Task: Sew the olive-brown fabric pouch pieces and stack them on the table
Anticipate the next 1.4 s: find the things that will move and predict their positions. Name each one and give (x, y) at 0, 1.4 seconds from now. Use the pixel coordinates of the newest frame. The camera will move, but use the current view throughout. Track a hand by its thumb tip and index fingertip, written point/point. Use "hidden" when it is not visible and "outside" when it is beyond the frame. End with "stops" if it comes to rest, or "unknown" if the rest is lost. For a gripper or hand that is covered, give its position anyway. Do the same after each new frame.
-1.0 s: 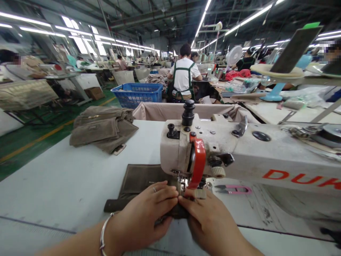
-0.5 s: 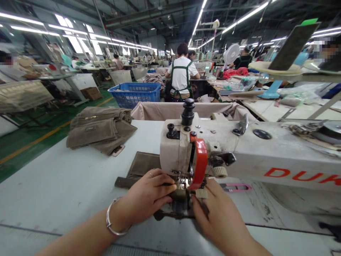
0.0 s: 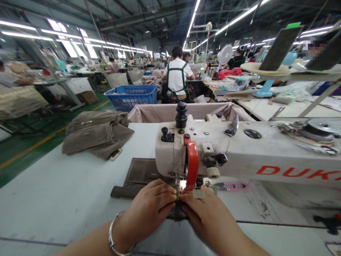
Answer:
left hand: (176, 202)/(180, 202) (174, 186)/(178, 188)
right hand: (187, 204)/(181, 203) (188, 191)/(180, 189)

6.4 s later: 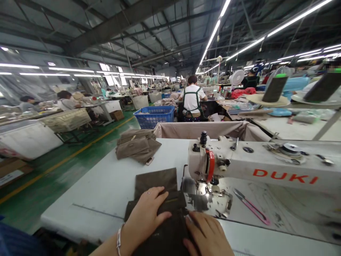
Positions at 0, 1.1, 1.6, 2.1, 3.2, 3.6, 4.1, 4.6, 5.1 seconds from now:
olive-brown fabric pouch: (160, 212) (183, 252) (182, 251) (153, 242) (169, 192) (170, 192) (171, 192) (171, 190) (172, 189)
left hand: (168, 212)/(170, 195) (181, 232)/(179, 224) (178, 229)/(175, 222) (177, 214)/(176, 216) (193, 196)/(203, 192) (194, 195)/(204, 193) (195, 196)/(202, 192) (194, 196)/(202, 192) (195, 213)/(201, 193)

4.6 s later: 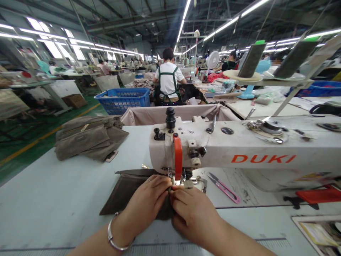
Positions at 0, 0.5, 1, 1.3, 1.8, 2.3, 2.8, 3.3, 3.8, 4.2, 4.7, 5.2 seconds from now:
olive-brown fabric pouch: (136, 191) (137, 190) (137, 190) (138, 189) (136, 189) (137, 182) (140, 180) (140, 181) (140, 179) (140, 168) (140, 161) (151, 227)
left hand: (167, 191)/(175, 185) (168, 211)/(173, 186) (161, 208)/(173, 202) (161, 205)/(172, 197) (163, 204)/(176, 195) (168, 198)/(178, 192) (167, 203)/(174, 202) (171, 200)/(177, 203) (167, 207)/(175, 206) (170, 191)/(172, 193) (167, 178)/(169, 180) (167, 196)/(173, 194)
right hand: (177, 214)/(170, 208) (200, 216)/(176, 205) (185, 192)/(188, 194) (185, 199)/(180, 202) (183, 220)/(172, 220) (180, 213)/(169, 211) (188, 216)/(174, 211) (189, 212)/(177, 212) (188, 213)/(173, 206) (184, 202)/(173, 193) (182, 200)/(173, 187) (183, 202)/(175, 195)

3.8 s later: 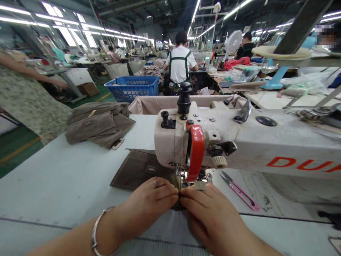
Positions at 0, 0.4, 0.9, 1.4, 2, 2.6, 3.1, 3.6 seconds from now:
olive-brown fabric pouch: (144, 171) (144, 159) (145, 152) (153, 221) (150, 211) (151, 226) (154, 231) (154, 229)
left hand: (172, 203)/(180, 203) (176, 187)/(178, 188) (173, 172)/(175, 174) (172, 191)/(179, 189) (144, 192)/(139, 178) outside/(142, 243) outside outside
right hand: (195, 213)/(178, 204) (190, 201)/(179, 189) (188, 197)/(179, 182) (190, 200)/(180, 191) (188, 203)/(178, 199) outside outside outside

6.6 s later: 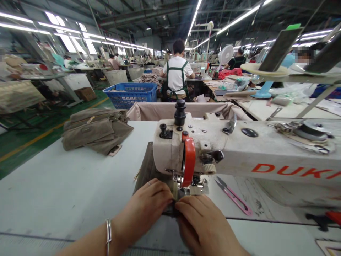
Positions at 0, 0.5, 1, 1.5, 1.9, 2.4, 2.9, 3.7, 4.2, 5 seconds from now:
olive-brown fabric pouch: (152, 175) (151, 175) (151, 162) (150, 157) (139, 169) (139, 208) (140, 202) (142, 171) (142, 174) (143, 168)
left hand: (170, 199)/(176, 199) (171, 202)/(178, 208) (168, 188)/(175, 192) (168, 178)/(172, 182) (163, 197)/(168, 186) (164, 245)/(174, 217) (166, 229)/(181, 218) (168, 193)/(175, 188) (173, 195)/(177, 194) (173, 184)/(175, 187)
right hand: (184, 218)/(173, 211) (186, 217)/(174, 210) (184, 208)/(175, 192) (184, 207)/(175, 194) (184, 207)/(174, 194) (187, 215)/(177, 213) (189, 216)/(175, 208) (191, 202)/(181, 192) (188, 202)/(182, 198) (185, 187)/(177, 184)

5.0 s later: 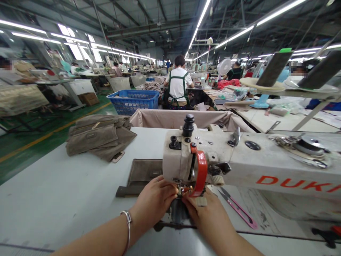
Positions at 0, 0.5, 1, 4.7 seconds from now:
olive-brown fabric pouch: (147, 176) (147, 176) (146, 175) (80, 147)
left hand: (176, 193)/(179, 197) (175, 193)/(179, 196) (175, 194)/(179, 195) (110, 242)/(116, 231)
right hand: (188, 197)/(180, 194) (187, 197)/(181, 198) (187, 198)/(181, 196) outside/(148, 240)

